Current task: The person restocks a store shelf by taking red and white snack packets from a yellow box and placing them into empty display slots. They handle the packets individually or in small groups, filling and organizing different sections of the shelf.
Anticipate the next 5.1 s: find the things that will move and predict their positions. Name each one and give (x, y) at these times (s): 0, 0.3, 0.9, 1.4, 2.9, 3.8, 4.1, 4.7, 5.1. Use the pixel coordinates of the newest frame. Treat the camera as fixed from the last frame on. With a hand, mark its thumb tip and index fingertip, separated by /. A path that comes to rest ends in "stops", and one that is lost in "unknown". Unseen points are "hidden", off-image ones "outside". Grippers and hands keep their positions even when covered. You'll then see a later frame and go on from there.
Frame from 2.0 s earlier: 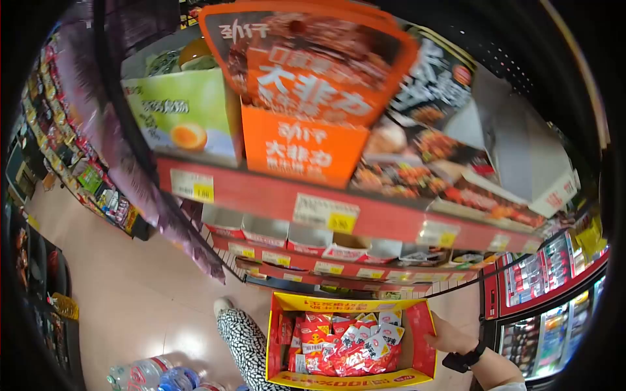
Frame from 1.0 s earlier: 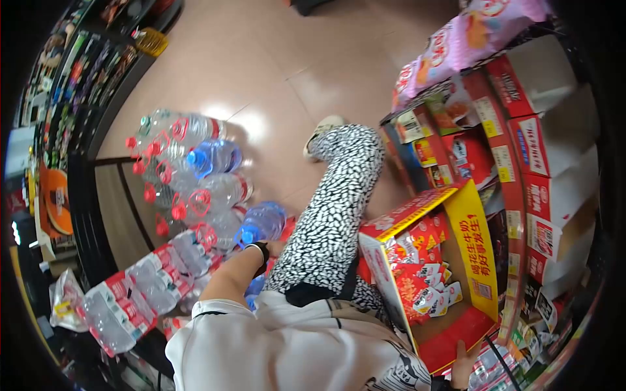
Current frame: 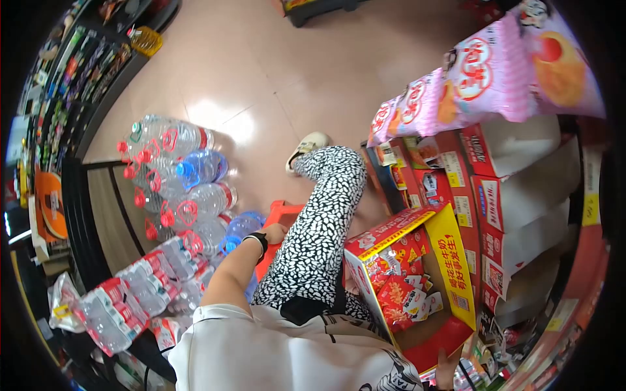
yellow and red cardboard box: (413, 285) (405, 283) (404, 287) (408, 283) (392, 318) (372, 287) (371, 301) (386, 283) (377, 305)
red plastic stool: (281, 225) (343, 218) hidden hidden hidden hidden hidden hidden hidden
left hand: (288, 238)/(287, 237) (306, 207)/(305, 206) (326, 203)/(326, 199) (342, 204)/(341, 201) (436, 268)/(437, 255) (328, 212)/(356, 225) (368, 226)/(379, 241) (374, 234)/(385, 215) (373, 284)/(401, 235)
right hand: (442, 347)/(457, 330) (432, 354)/(451, 336) (422, 359)/(443, 346) (431, 353)/(453, 337) (382, 381)/(405, 372) (407, 354)/(429, 343) (395, 369)/(415, 361) (415, 340)/(433, 327) (405, 367)/(427, 355)

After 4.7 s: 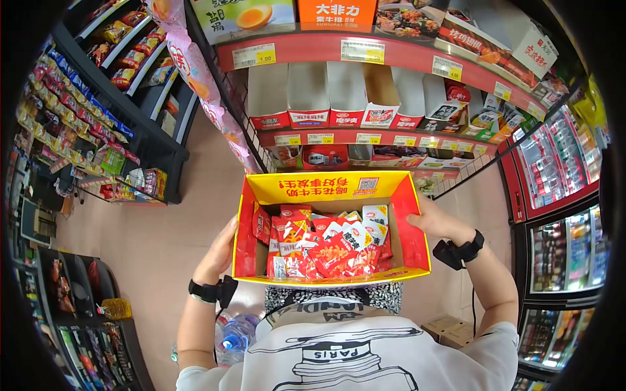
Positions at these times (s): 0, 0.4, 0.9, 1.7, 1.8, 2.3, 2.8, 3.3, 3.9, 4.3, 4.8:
yellow and red cardboard box: (332, 230) (330, 242) (332, 252) (345, 238) stops
bunch of red and white snack packets: hidden hidden (362, 277) (350, 249) (350, 249) (341, 253) (342, 226) (371, 172) (365, 200) (438, 177) (432, 101)
left hand: (234, 220)/(250, 210) (244, 231)/(246, 204) (234, 262)/(239, 238) (236, 203)/(235, 161) (254, 187)/(260, 152) (329, 181)/(333, 170) (338, 248)/(333, 219) (345, 194)/(346, 184) (345, 220)/(352, 189) (409, 186)/(411, 164) (405, 116)/(408, 82)
right hand: (408, 216)/(403, 195) (417, 233)/(414, 205) (436, 247)/(438, 220) (397, 196)/(389, 188) (361, 226)/(349, 220) (341, 232)/(337, 226) (358, 213)/(353, 206) (413, 148)/(405, 133) (394, 185)/(403, 181) (448, 186)/(442, 174) (459, 105)/(452, 92)

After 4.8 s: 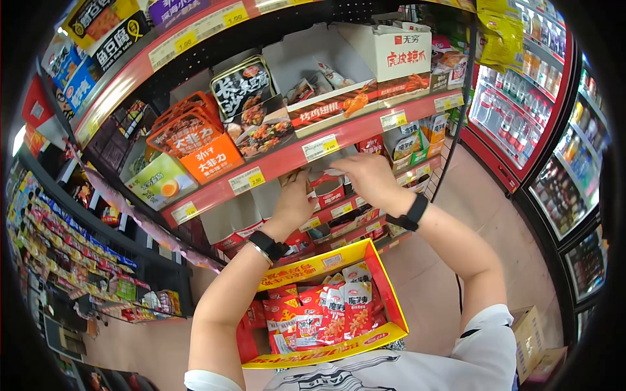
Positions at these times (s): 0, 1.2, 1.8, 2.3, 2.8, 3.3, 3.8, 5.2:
bunch of red and white snack packets: hidden hidden (331, 309) (334, 326) (333, 324) (319, 324) (312, 264) (329, 173)
left hand: (317, 199)/(308, 168) (323, 186)/(315, 177) (296, 218)/(296, 202) (286, 305)/(283, 297) (286, 296)/(285, 292) (280, 310)/(283, 292) (314, 291)/(315, 276) (305, 154)/(298, 143)
right hand: (347, 170)/(336, 163) (325, 177)/(325, 177) (333, 232)/(330, 225) (340, 312)/(339, 309) (323, 313)/(324, 310) (316, 312)/(316, 310) (320, 266)/(309, 235) (345, 165)/(347, 158)

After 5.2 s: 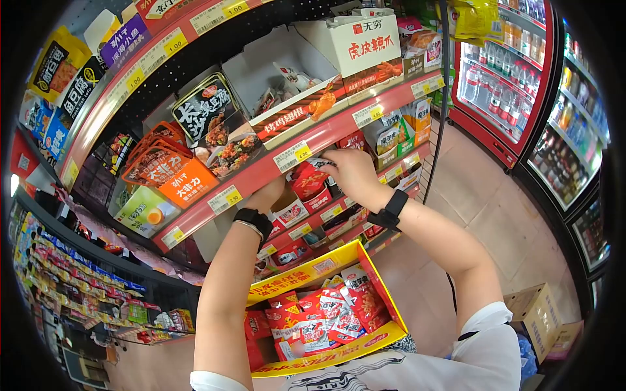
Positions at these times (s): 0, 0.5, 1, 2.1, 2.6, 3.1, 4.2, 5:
bunch of red and white snack packets: hidden hidden hidden hidden hidden hidden (285, 269) (335, 207)
left hand: (284, 162)/(277, 152) (287, 169)/(282, 156) (293, 181)/(293, 173) (269, 337)/(268, 315) (278, 331)/(277, 309) (278, 328)/(275, 304) (283, 286)/(285, 278) (314, 235)/(303, 209)
right hand: (322, 170)/(324, 162) (309, 182)/(308, 180) (320, 185)/(315, 181) (334, 306)/(335, 303) (346, 299)/(348, 296) (348, 301)/(348, 297) (291, 254)/(296, 246) (347, 213)/(343, 198)

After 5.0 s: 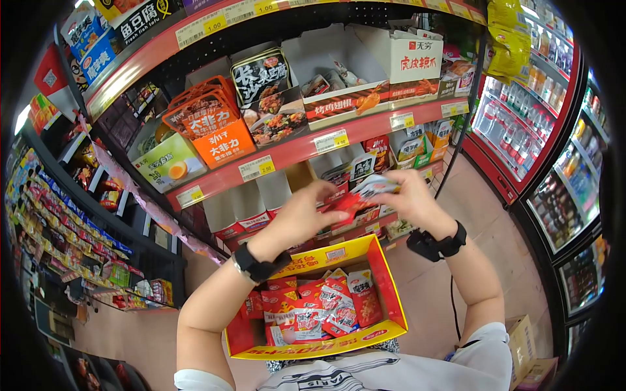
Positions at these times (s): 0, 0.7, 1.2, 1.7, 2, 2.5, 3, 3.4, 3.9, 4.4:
bunch of red and white snack packets: (360, 196) (335, 172) (327, 173) (327, 176) (331, 177) stops
left hand: (340, 217)/(332, 192) (316, 161)/(313, 149) (318, 160)/(316, 151) (315, 165)/(318, 157) (318, 171)/(326, 161) (306, 194)/(319, 179) (265, 293)/(274, 273) unknown
right hand: (374, 201)/(372, 188) (350, 165)/(351, 157) (341, 172)/(340, 172) (343, 172)/(338, 166) (351, 173)/(345, 166) (340, 222)/(341, 216) (327, 294)/(326, 293) (336, 303)/(334, 300) (347, 294)/(345, 288) (320, 289)/(316, 285)

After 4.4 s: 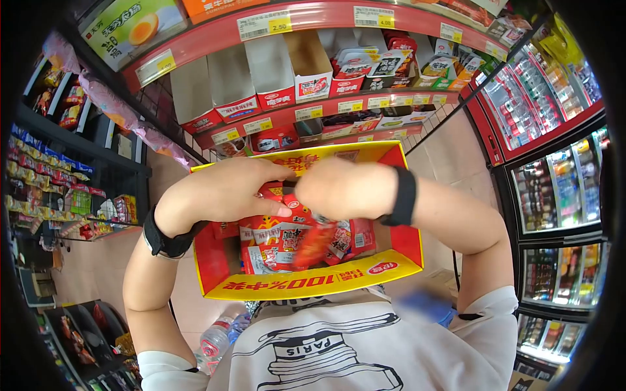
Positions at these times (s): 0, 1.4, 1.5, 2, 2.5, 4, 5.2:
bunch of red and white snack packets: (316, 239) (423, 196) (423, 206) (403, 192) (420, 102) (357, 59) (365, 58)
left hand: (287, 214)/(291, 177) (369, 203)/(368, 195) (371, 206)/(366, 199) (385, 177)/(382, 165) (396, 127)/(390, 100) (333, 63)/(340, 36) (355, 80)/(363, 41)
right hand: (324, 203)/(319, 198) (436, 175)/(433, 167) (433, 185)/(432, 178) (415, 175)/(412, 166) (441, 117)/(439, 85) (380, 49)/(370, 38) (396, 71)/(391, 49)

